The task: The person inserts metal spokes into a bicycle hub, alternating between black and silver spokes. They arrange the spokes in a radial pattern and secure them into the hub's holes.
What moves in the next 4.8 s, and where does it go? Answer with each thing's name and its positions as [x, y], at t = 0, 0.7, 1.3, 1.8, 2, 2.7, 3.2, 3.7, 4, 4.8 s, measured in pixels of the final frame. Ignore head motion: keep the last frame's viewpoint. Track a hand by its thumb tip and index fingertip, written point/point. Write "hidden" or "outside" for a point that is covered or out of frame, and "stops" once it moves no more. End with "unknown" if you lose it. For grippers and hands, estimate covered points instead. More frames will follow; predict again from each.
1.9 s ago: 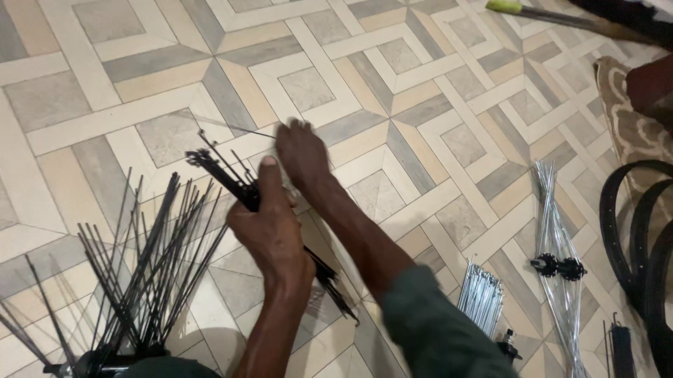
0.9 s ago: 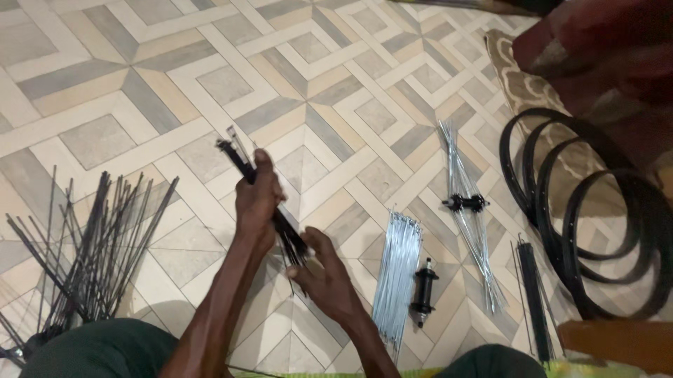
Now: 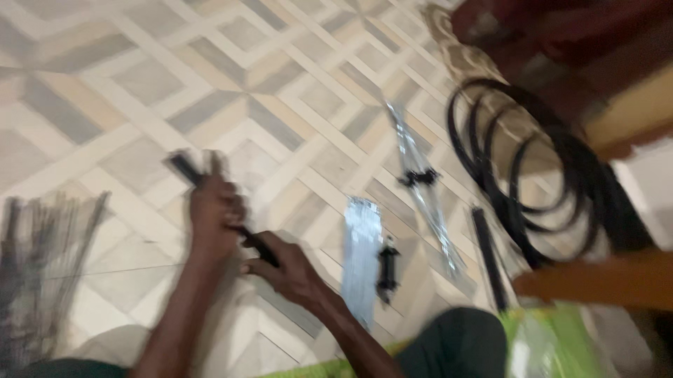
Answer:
bundle of black spokes: [224, 211] [509, 282] [496, 280] stops
black bicycle hub: [388, 270] [388, 270] [388, 270] [378, 267] [294, 255] [290, 210] [303, 209] [296, 199] [301, 193] [309, 192]
small bunch of silver spokes: hidden hidden hidden hidden hidden [371, 263] [387, 244] [318, 254] [318, 257] [464, 170]
left hand: [228, 166]/[235, 186] [316, 217]/[309, 217] [309, 218]/[303, 222] [317, 221]/[321, 239] [308, 226]/[305, 247] [300, 213]/[296, 207] [308, 211]/[306, 200] [302, 203]/[299, 185] [303, 200]/[302, 179] [305, 195]/[316, 179]
right hand: [258, 266]/[261, 248] [505, 300]/[516, 302] [463, 286]/[472, 286] [381, 266]/[375, 265] [371, 250]/[378, 251] [368, 254]/[373, 251] [386, 244]/[378, 238] [304, 255]/[302, 248] [295, 257]/[294, 250] [418, 181]/[424, 162]

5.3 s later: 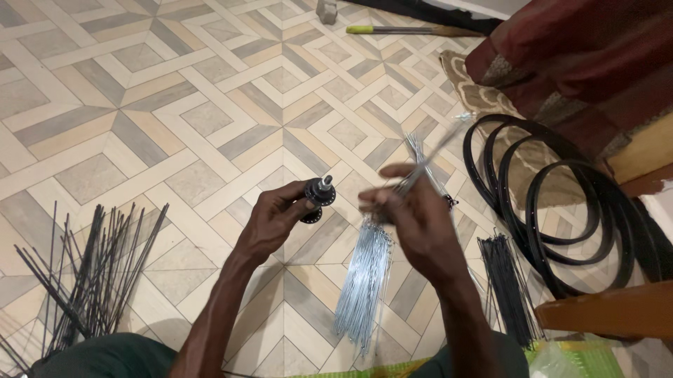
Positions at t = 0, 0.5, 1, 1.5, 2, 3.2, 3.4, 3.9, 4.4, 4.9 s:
black bicycle hub: [317, 198] [321, 203] [327, 208] [321, 206] [327, 210] [322, 204] [324, 205] [325, 202] [320, 196] [325, 204]
small bunch of silver spokes: [417, 171] [446, 172] [405, 181] [453, 161] [432, 161] [418, 163] [411, 165] [415, 151] [424, 158] [351, 205]
left hand: [313, 201]/[323, 188] [316, 207]/[326, 194] [323, 213]/[335, 201] [318, 207]/[333, 197] [323, 211]/[338, 203] [315, 212]/[323, 196] [316, 214]/[324, 198] [316, 213]/[321, 193] [315, 210]/[314, 188] [318, 213]/[315, 194]
right hand: [384, 193]/[380, 177] [404, 180]/[403, 163] [369, 198]/[363, 183] [410, 180]/[413, 162] [394, 181]/[394, 167] [375, 176]/[379, 158] [370, 179]/[372, 160] [376, 172]/[375, 163] [389, 163]/[396, 150] [350, 188]/[356, 165]

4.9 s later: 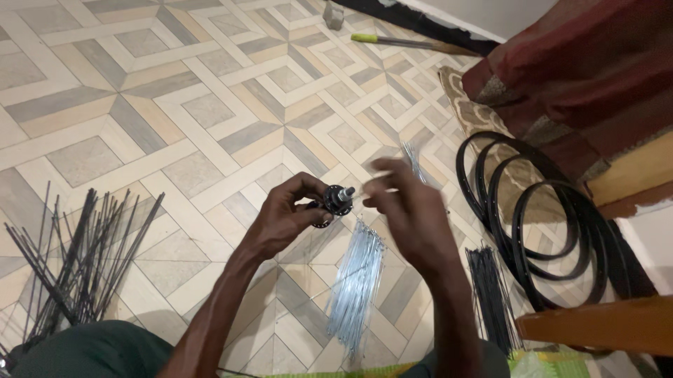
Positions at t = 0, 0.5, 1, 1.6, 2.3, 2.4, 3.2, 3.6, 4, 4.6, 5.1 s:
black bicycle hub: [332, 204] [321, 192] [322, 189] [327, 185] [326, 186] [326, 187] [326, 181] [326, 182] [327, 183] [331, 187] [333, 188]
small bunch of silver spokes: [366, 208] [309, 235] [311, 230] [311, 232] [312, 235] [311, 234] [309, 230] [307, 232] [308, 232] hidden hidden
small bunch of silver spokes: hidden hidden hidden [383, 284] [365, 294] [354, 299] [454, 211] [437, 203] [383, 251] [436, 205] [384, 223]
left hand: [326, 213]/[325, 194] [318, 205]/[314, 183] [317, 202]/[315, 182] [321, 199]/[320, 177] [323, 201]/[320, 178] [322, 201]/[319, 178] [322, 196]/[318, 173] [322, 197]/[318, 175] [322, 199]/[319, 175] [326, 201]/[323, 178] [326, 202]/[325, 180]
right hand: [368, 190]/[374, 169] [329, 292]/[326, 285] [360, 269]/[364, 263] [383, 269]/[379, 274] [348, 293]/[345, 285] [341, 293]/[337, 288] [423, 213]/[427, 196] [406, 200]/[414, 186] [368, 265]/[358, 247] [403, 196]/[416, 180] [365, 226]/[367, 212]

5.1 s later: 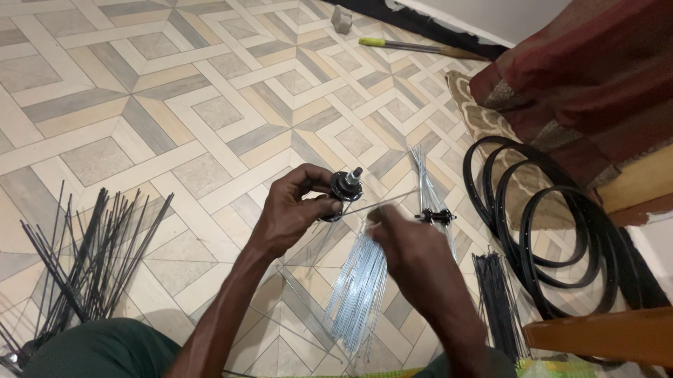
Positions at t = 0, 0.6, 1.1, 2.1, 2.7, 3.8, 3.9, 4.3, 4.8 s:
small bunch of silver spokes: [391, 226] [456, 200] [416, 207] [398, 216] [441, 201] [410, 202] hidden hidden hidden
left hand: [335, 205]/[334, 183] [335, 205]/[334, 181] [337, 205]/[340, 182] [337, 204]/[347, 183] [334, 206]/[348, 187] [335, 206]/[348, 187] [332, 205]/[345, 185] [329, 190]/[339, 167] [339, 203]/[350, 178]
right hand: [373, 229]/[375, 215] [426, 195]/[442, 180] [397, 209]/[405, 197] [387, 206]/[388, 193] [413, 194]/[422, 186] [377, 215]/[386, 200] [360, 234]/[371, 213] [312, 317]/[316, 297] [366, 305]/[364, 297]

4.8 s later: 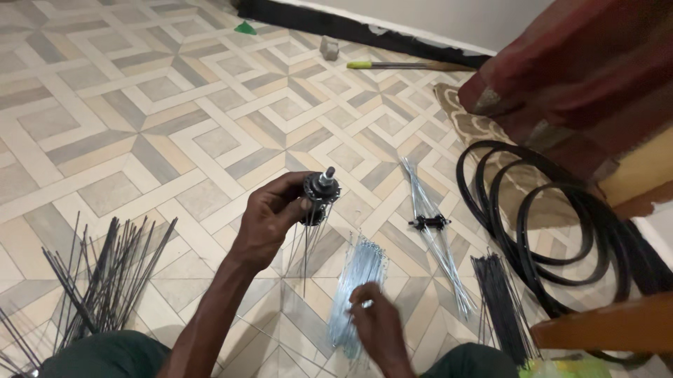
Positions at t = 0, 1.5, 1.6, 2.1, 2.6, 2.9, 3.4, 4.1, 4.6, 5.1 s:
black bicycle hub: [319, 194] [397, 234] [393, 226] [371, 219] [355, 201] [344, 195] [340, 194] [349, 211] [337, 214] [333, 215]
small bunch of silver spokes: hidden hidden hidden hidden hidden hidden hidden [376, 292] [439, 275] [432, 289]
left hand: [313, 203]/[322, 181] [387, 235]/[405, 214] [385, 231]/[406, 212] [370, 215]/[378, 210] [361, 216]/[351, 191] [351, 207]/[346, 183] [339, 208]/[343, 182] [346, 224]/[352, 199] [332, 228]/[341, 202] [330, 230]/[342, 209]
right hand: [358, 302]/[356, 294] [342, 278]/[351, 234] [338, 280]/[339, 247] [399, 305]/[410, 280] [364, 321]/[379, 295] [330, 362]/[323, 333] [375, 306]/[376, 292] [378, 278]/[385, 270] [437, 267]/[433, 261] [428, 280]/[425, 269]

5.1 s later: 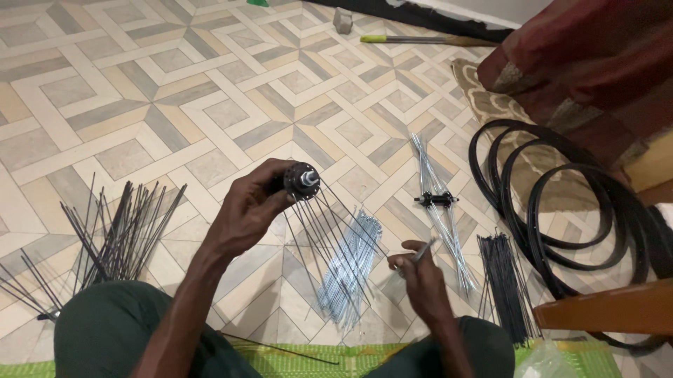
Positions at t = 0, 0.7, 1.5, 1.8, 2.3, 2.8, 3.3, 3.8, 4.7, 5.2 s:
black bicycle hub: [297, 182] [328, 198] [340, 215] [331, 200] [334, 202] stops
small bunch of silver spokes: [410, 262] [478, 168] [401, 201] [496, 170] [479, 179] [475, 181] [504, 178] [473, 183] [485, 184] [463, 190]
left hand: [294, 196]/[306, 176] [324, 209]/[342, 195] [333, 224]/[351, 207] [327, 214]/[343, 198] [331, 218]/[344, 200] [331, 223]/[345, 207] [328, 221]/[342, 202] [327, 223]/[341, 201] [325, 220]/[336, 200] [325, 221]/[334, 203]
right hand: [405, 253]/[405, 243] [457, 163]/[463, 148] [404, 208]/[400, 193] [465, 168]/[462, 154] [460, 174]/[462, 161] [453, 175]/[451, 161] [467, 181]/[463, 167] [449, 181]/[448, 171] [463, 183]/[460, 169] [426, 201]/[417, 185]

